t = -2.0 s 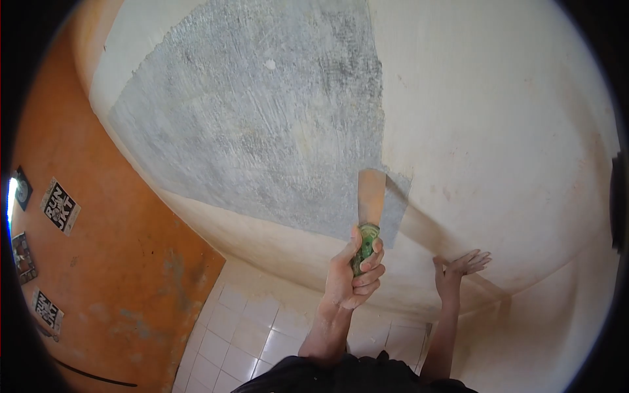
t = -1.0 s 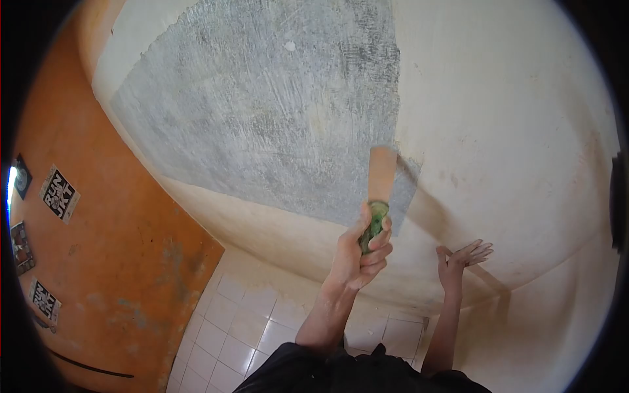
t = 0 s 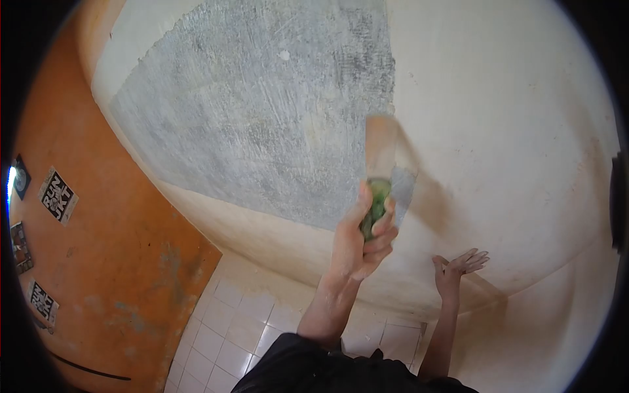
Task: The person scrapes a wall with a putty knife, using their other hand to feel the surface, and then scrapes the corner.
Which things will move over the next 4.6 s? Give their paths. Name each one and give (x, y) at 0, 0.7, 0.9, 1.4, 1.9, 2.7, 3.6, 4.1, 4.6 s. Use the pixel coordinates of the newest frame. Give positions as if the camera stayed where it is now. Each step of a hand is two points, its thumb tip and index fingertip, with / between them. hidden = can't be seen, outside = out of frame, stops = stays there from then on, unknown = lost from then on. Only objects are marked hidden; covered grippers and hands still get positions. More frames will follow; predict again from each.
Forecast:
putty knife with green handle: (379, 172) (374, 196) (376, 163) (378, 181) (377, 150) (382, 151) (379, 155) (379, 144) (383, 124)
left hand: (357, 189)/(390, 208) (352, 208)/(383, 227) (354, 177)/(390, 197) (357, 191)/(391, 210) (353, 162)/(390, 183) (361, 156)/(398, 179) (357, 165)/(394, 186) (358, 151)/(394, 171) (360, 136)/(394, 157)

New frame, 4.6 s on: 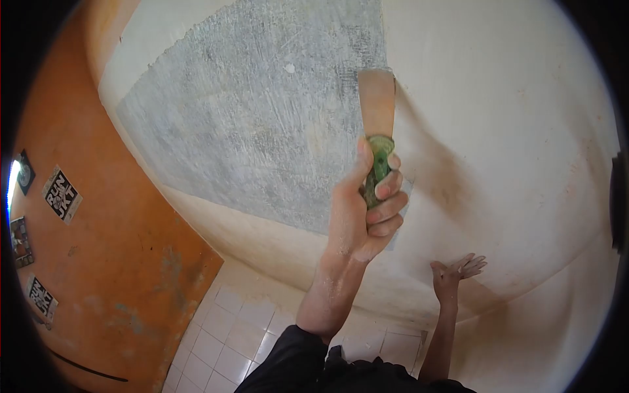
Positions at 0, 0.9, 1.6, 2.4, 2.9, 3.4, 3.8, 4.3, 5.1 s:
putty knife with green handle: (379, 133) (377, 117) (377, 149) (383, 223) (382, 218) (381, 216) (381, 211) (377, 215) (386, 216)
left hand: (358, 144)/(389, 163) (353, 129)/(393, 145) (355, 160)/(391, 177) (367, 230)/(392, 246) (363, 228)/(388, 243) (362, 225)/(389, 240) (363, 219)/(389, 236) (360, 226)/(386, 240) (365, 224)/(386, 247)

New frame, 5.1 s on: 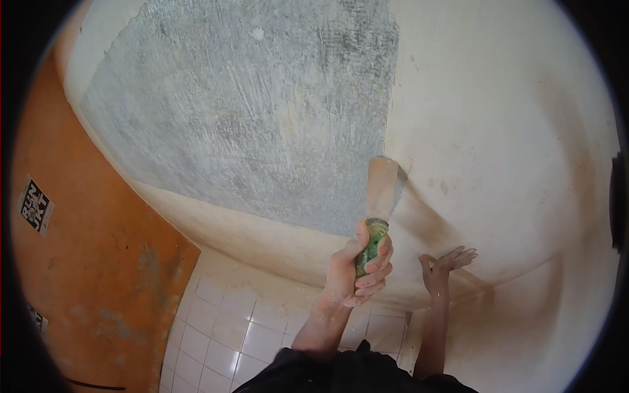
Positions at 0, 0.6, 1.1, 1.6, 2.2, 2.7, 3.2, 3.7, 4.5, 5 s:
putty knife with green handle: (377, 213) (379, 210) (378, 216) (378, 213) (379, 211) (385, 209) (389, 202) (393, 195) (396, 192) (390, 218)
left hand: (352, 223)/(378, 251) (356, 220)/(385, 245) (355, 225)/(386, 251) (357, 223)/(387, 249) (358, 220)/(388, 248) (362, 216)/(392, 245) (366, 215)/(395, 243) (369, 206)/(401, 235) (372, 204)/(403, 233) (367, 225)/(397, 252)

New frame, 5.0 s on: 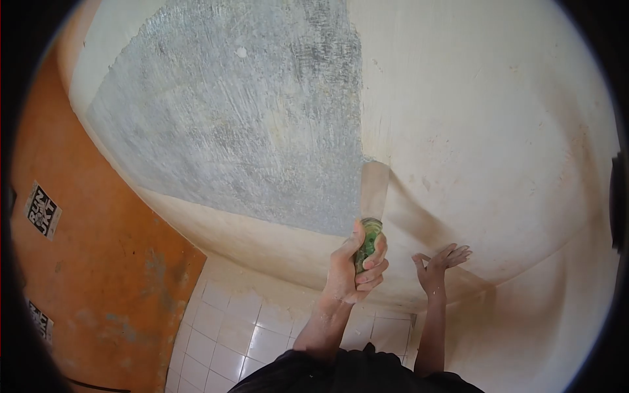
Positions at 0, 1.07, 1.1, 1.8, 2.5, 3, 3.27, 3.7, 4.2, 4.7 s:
putty knife with green handle: (371, 213) (373, 192) (372, 202) (373, 210) (376, 185) (373, 208) (373, 203) (371, 214) (371, 208) (374, 202)
left hand: (350, 221)/(379, 245) (351, 206)/(383, 233) (351, 213)/(381, 238) (351, 219)/(380, 245) (354, 196)/(386, 225) (351, 219)/(381, 243) (351, 218)/(380, 244) (350, 219)/(378, 246) (350, 217)/(379, 243) (351, 211)/(379, 236)

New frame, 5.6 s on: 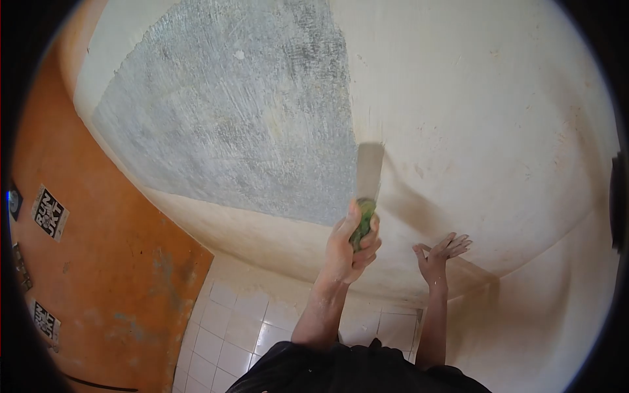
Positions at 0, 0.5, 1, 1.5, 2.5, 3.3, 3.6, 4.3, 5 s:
putty knife with green handle: (367, 194) (356, 213) (364, 199) (366, 209) (363, 193) (365, 164) (370, 170) (366, 196) (367, 154)
left hand: (349, 200)/(375, 225) (336, 221)/(364, 239) (343, 205)/(363, 230) (346, 216)/(366, 240) (343, 203)/(363, 232) (341, 172)/(369, 201) (347, 176)/(374, 206) (346, 200)/(362, 233) (344, 159)/(369, 194)

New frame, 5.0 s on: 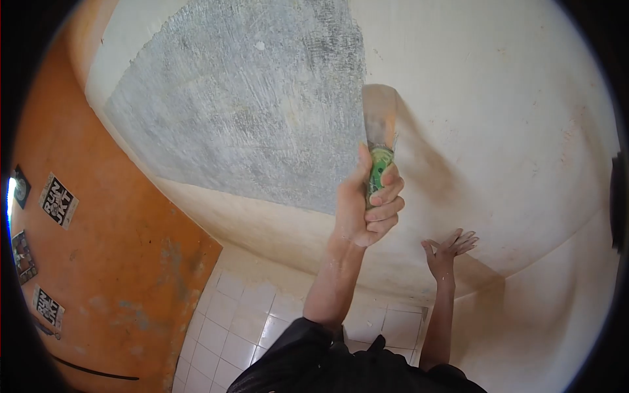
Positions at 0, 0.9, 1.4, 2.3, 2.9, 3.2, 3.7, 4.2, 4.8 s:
putty knife with green handle: (380, 144) (368, 177) (355, 187) (359, 173) (360, 179) (360, 177) (360, 182) (360, 175) (364, 186)
left hand: (358, 149)/(381, 182) (348, 181)/(370, 211) (338, 191)/(362, 217) (338, 178)/(367, 206) (339, 183)/(366, 209) (337, 183)/(364, 207) (340, 182)/(365, 208) (338, 181)/(365, 206) (342, 189)/(367, 217)

